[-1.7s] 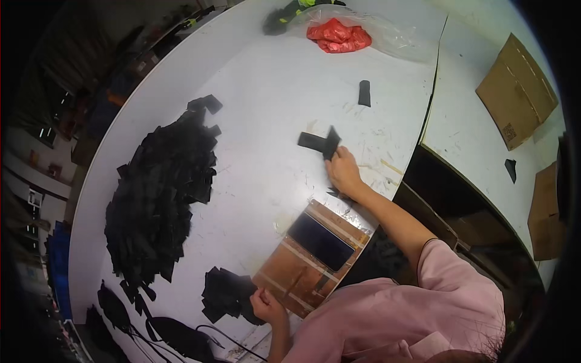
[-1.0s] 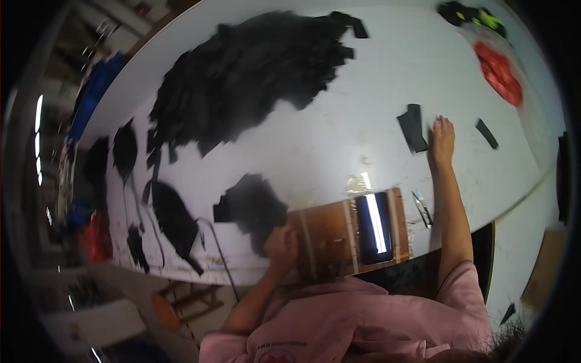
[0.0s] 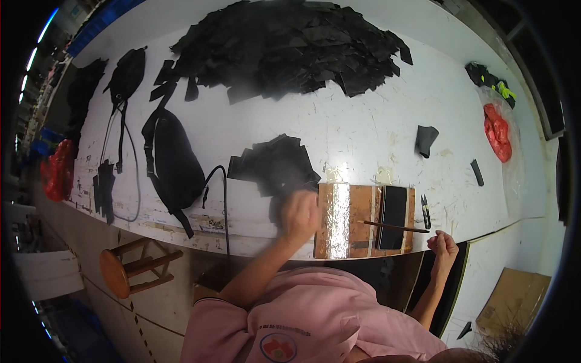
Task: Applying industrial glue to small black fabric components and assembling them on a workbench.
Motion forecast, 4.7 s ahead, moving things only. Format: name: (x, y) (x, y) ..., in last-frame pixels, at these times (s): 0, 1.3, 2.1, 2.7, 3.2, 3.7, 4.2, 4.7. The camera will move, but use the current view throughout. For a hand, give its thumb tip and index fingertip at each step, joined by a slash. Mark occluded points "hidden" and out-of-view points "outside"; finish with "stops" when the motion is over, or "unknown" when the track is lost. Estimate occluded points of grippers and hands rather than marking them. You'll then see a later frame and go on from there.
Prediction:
small black fabric sleeve: hidden (329, 219) (340, 231) (348, 239) stops
left hand: (312, 198)/(314, 196) (302, 198)/(303, 201) (319, 224)/(322, 218) (344, 234)/(344, 236) (340, 232)/(341, 235) stops
right hand: (442, 234)/(436, 232) (334, 230)/(336, 228) (333, 246)/(343, 242) (354, 248)/(356, 239) (354, 246)/(357, 241) (352, 247)/(355, 246) stops

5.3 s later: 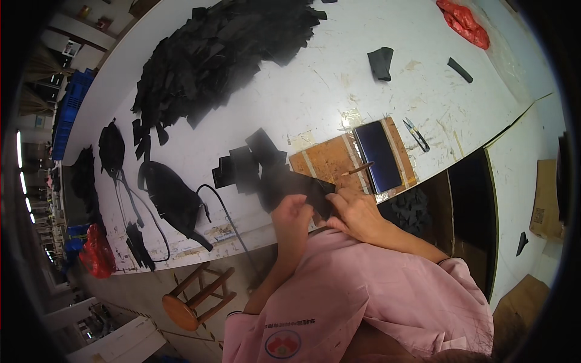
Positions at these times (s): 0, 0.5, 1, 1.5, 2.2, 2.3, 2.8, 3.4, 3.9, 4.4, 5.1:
small black fabric sleeve: (321, 202) (323, 195) (326, 198) (329, 180) (352, 201) (363, 207) (349, 164) (348, 166) (358, 164) (350, 166) (368, 166)
left hand: (309, 206)/(309, 200) (323, 206)/(323, 201) (323, 203)/(318, 196) (321, 189)/(321, 182) (348, 200)/(349, 191) (354, 203)/(357, 191) (331, 154)/(341, 141) (329, 165)/(338, 143) (345, 167)/(346, 144) (333, 165)/(337, 146) (344, 171)/(347, 158)
right hand: (330, 222)/(333, 198) (331, 208)/(330, 197) (334, 197)/(335, 191) (335, 184)/(340, 190) (360, 196)/(363, 200) (369, 195)/(372, 199) (362, 146)/(361, 166) (358, 149)/(359, 166) (354, 145)/(357, 159) (351, 147)/(357, 161) (367, 173)/(368, 152)

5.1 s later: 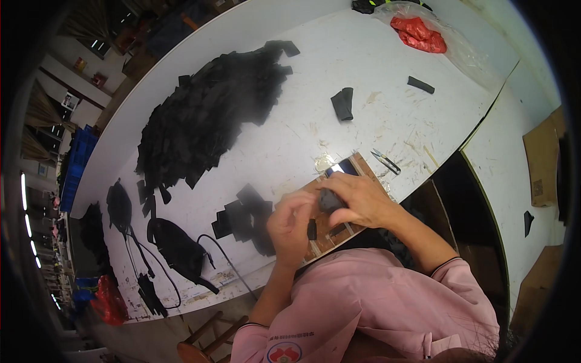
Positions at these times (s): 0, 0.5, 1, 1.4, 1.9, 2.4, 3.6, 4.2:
small black fabric sleeve: (330, 201) (331, 201) (310, 201) (322, 197) (321, 201) (323, 204) (312, 209) (323, 209)
left hand: (311, 208)/(311, 197) (323, 207)/(318, 197) (301, 205)/(303, 196) (329, 206)/(328, 191) (326, 206)/(332, 199) (328, 205)/(333, 200) (297, 206)/(297, 199) (309, 202)/(311, 197)
right hand: (328, 206)/(329, 189) (329, 225)/(325, 194) (327, 206)/(334, 200) (335, 206)/(336, 200) (334, 210)/(335, 206) (330, 212)/(331, 203) (322, 212)/(334, 208) (325, 214)/(336, 210)

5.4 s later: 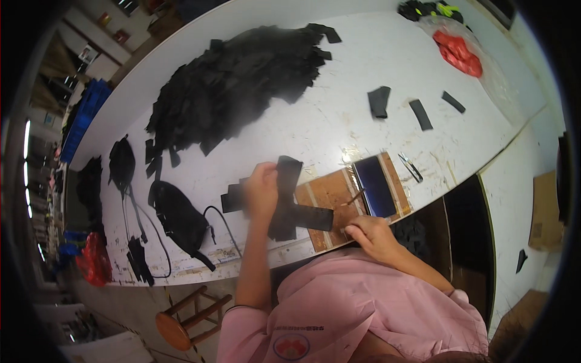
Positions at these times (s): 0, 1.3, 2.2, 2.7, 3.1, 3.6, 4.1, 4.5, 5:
small black fabric sleeve: (287, 177) (338, 225) (329, 203) (342, 210) (350, 249) (355, 219) (353, 257) (343, 197) (346, 196)
left hand: (276, 174)/(274, 168) (327, 225)/(328, 219) (339, 224)/(334, 218) (334, 218)/(330, 209) (345, 253)/(352, 231) (349, 220)/(348, 213) (355, 244)/(362, 216) (332, 196)/(343, 182) (348, 201)/(343, 181)
right hand: (351, 229)/(351, 225) (354, 234)/(357, 228) (350, 221)/(350, 216) (350, 219)/(349, 222) (357, 236)/(354, 239) (361, 219)/(364, 221) (366, 220)/(364, 222) (354, 186)/(355, 199) (349, 185)/(350, 195)

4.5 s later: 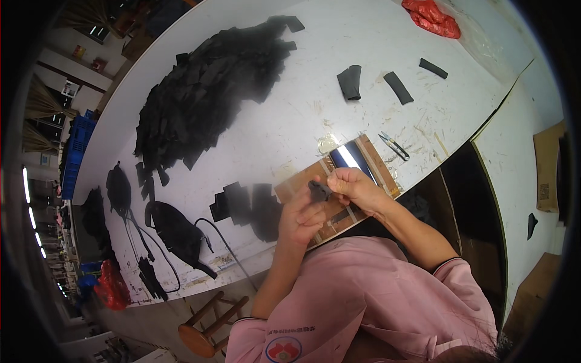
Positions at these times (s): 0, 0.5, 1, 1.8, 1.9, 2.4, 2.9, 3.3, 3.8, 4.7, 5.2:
small black fabric sleeve: (319, 191) (319, 191) (314, 196) (320, 190) (323, 189) (328, 187) (323, 191) (308, 197) (301, 165) (374, 79) (374, 79)
small black fabric sleeve: (312, 210) (312, 210) (312, 210) (312, 210) (312, 210) (312, 210) (312, 210) (312, 210) (312, 210) (312, 213) (329, 209)
left hand: (306, 193)/(316, 177) (321, 196)/(313, 176) (307, 198)/(306, 186) (311, 194)/(313, 184) (318, 196)/(319, 185) (333, 188)/(332, 183) (330, 188)/(327, 181) (285, 194)/(292, 187) (292, 195)/(283, 182) (301, 221)/(310, 214) (312, 215)/(310, 205)
right hand: (327, 179)/(333, 191) (323, 178)/(327, 188) (333, 205)/(342, 193) (330, 197)/(336, 186) (331, 197)/(333, 188) (328, 197)/(333, 192) (329, 198)/(334, 192) (325, 201)/(337, 196) (324, 176)/(334, 175) (322, 227)/(324, 219) (331, 217)/(336, 214)

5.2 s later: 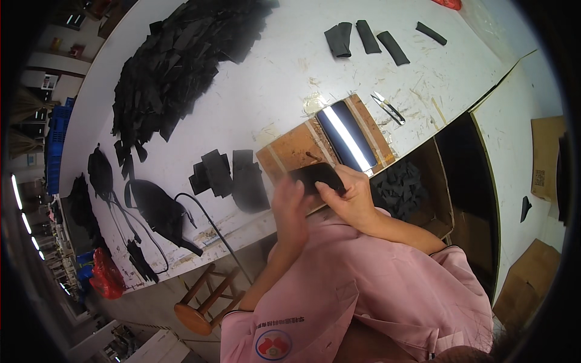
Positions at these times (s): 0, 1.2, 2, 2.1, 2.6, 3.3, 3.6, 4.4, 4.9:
small black fabric sleeve: (317, 179) (311, 191) (303, 185) (307, 180) (317, 203) (304, 260) (305, 160) (302, 154) (319, 148)
left hand: (298, 184)/(295, 172) (302, 190)/(302, 189) (311, 194)/(305, 182) (310, 189)/(303, 178) (323, 211)/(324, 191) (308, 222)/(317, 189) (290, 151)/(296, 138) (293, 160)/(293, 154) (321, 157)/(321, 149)
right hand: (320, 186)/(325, 183) (321, 204)/(327, 189) (317, 188)/(318, 187) (319, 188)/(319, 190) (328, 182)/(327, 188) (320, 189)/(328, 191) (313, 144)/(320, 156) (311, 167)/(322, 154) (312, 164)/(321, 158)

